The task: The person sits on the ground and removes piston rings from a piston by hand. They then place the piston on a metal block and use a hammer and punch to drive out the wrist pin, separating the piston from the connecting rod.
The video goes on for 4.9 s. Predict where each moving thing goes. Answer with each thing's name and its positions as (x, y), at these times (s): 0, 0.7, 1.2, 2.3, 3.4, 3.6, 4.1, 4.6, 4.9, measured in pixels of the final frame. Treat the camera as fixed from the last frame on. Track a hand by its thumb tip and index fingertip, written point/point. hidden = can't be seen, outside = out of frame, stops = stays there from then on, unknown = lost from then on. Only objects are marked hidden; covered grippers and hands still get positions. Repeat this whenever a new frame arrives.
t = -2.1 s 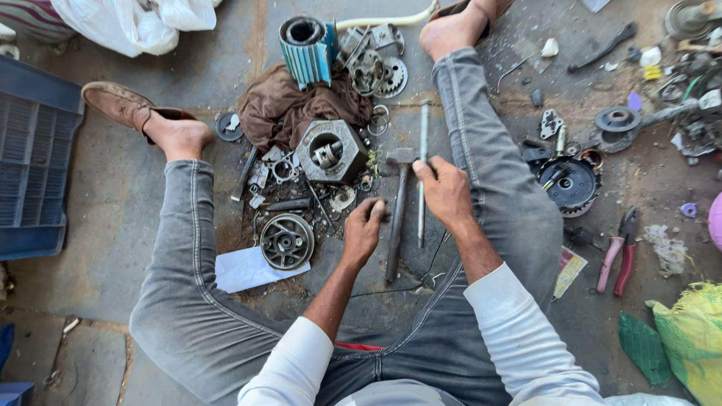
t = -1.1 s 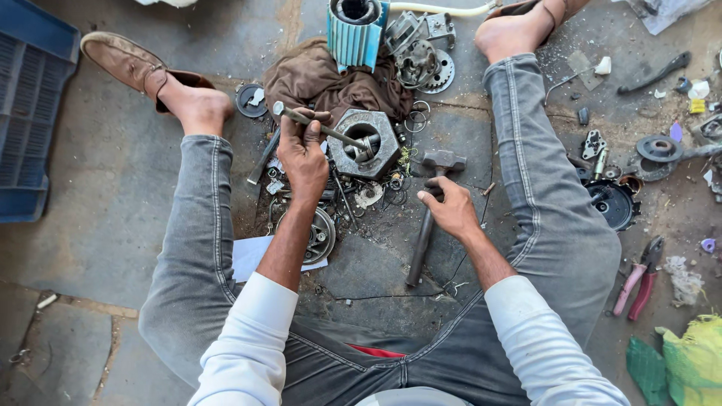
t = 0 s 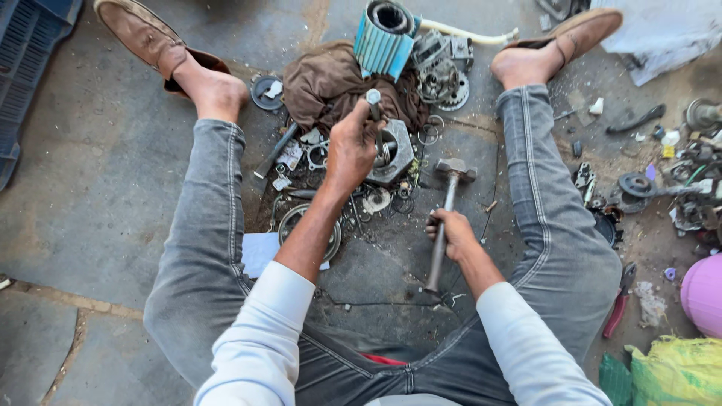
long steel hex-head bolt (punch): (376, 118) (391, 111) (392, 111) (363, 112) (380, 177) (401, 191) (408, 201) stops
metal-handled hammer: (444, 220) (493, 141) (508, 132) (507, 177) (441, 256) stops
small metal piston: (384, 151) (384, 151) (384, 151) (384, 151) (402, 147) (422, 155) (437, 164) stops
left hand: (381, 122)/(375, 113) (392, 122)/(394, 105) (392, 121)/(392, 107) (368, 108)/(369, 107) (380, 145)/(401, 145) (392, 144)/(434, 149) (405, 151)/(450, 160) stops
right hand: (434, 211)/(435, 215) (470, 174)/(498, 98) (475, 160)/(488, 79) (483, 192)/(493, 152) (426, 247)/(433, 250) stops

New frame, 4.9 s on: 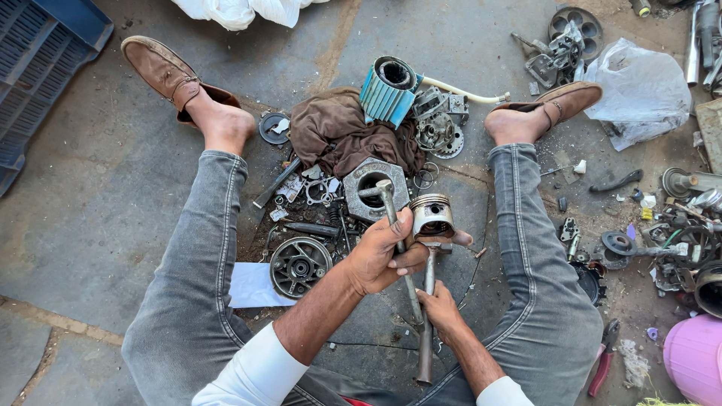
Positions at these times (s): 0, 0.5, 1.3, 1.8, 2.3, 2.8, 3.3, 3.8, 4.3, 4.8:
long steel hex-head bolt (punch): (402, 250) (396, 247) (349, 204) (340, 207) (363, 200) (363, 194) (360, 192) (365, 194) (351, 190) (371, 194)
small metal piston: (432, 218) (430, 216) (362, 208) (354, 208) (377, 200) (378, 199) stops
left hand: (403, 205)/(441, 218) (406, 206)/(437, 204) (359, 197)/(355, 202) (368, 211)/(347, 200) (385, 214)/(364, 190) (385, 218)/(364, 184) (380, 210)/(370, 186) (383, 213)/(375, 187) (385, 203)/(358, 179) (382, 210)/(371, 186)

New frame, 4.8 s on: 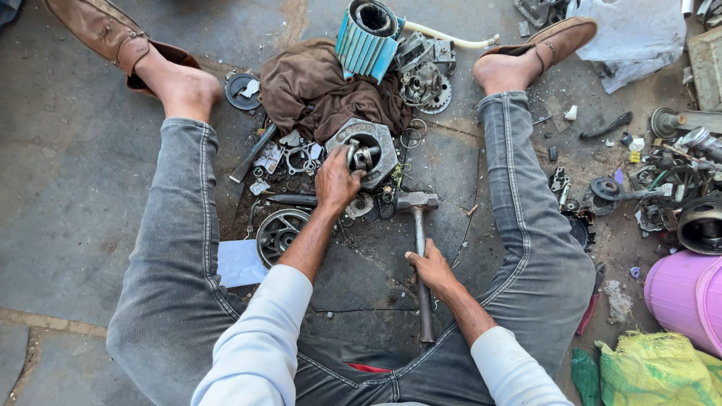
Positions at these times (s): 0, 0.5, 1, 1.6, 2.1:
long steel hex-head bolt (punch): (350, 157) (352, 156) (330, 154) (309, 130) (335, 127)
left hand: (363, 174)/(349, 148) (365, 176)/(353, 149) (350, 156)/(333, 145) (325, 146)/(326, 136) (343, 129)/(339, 118)

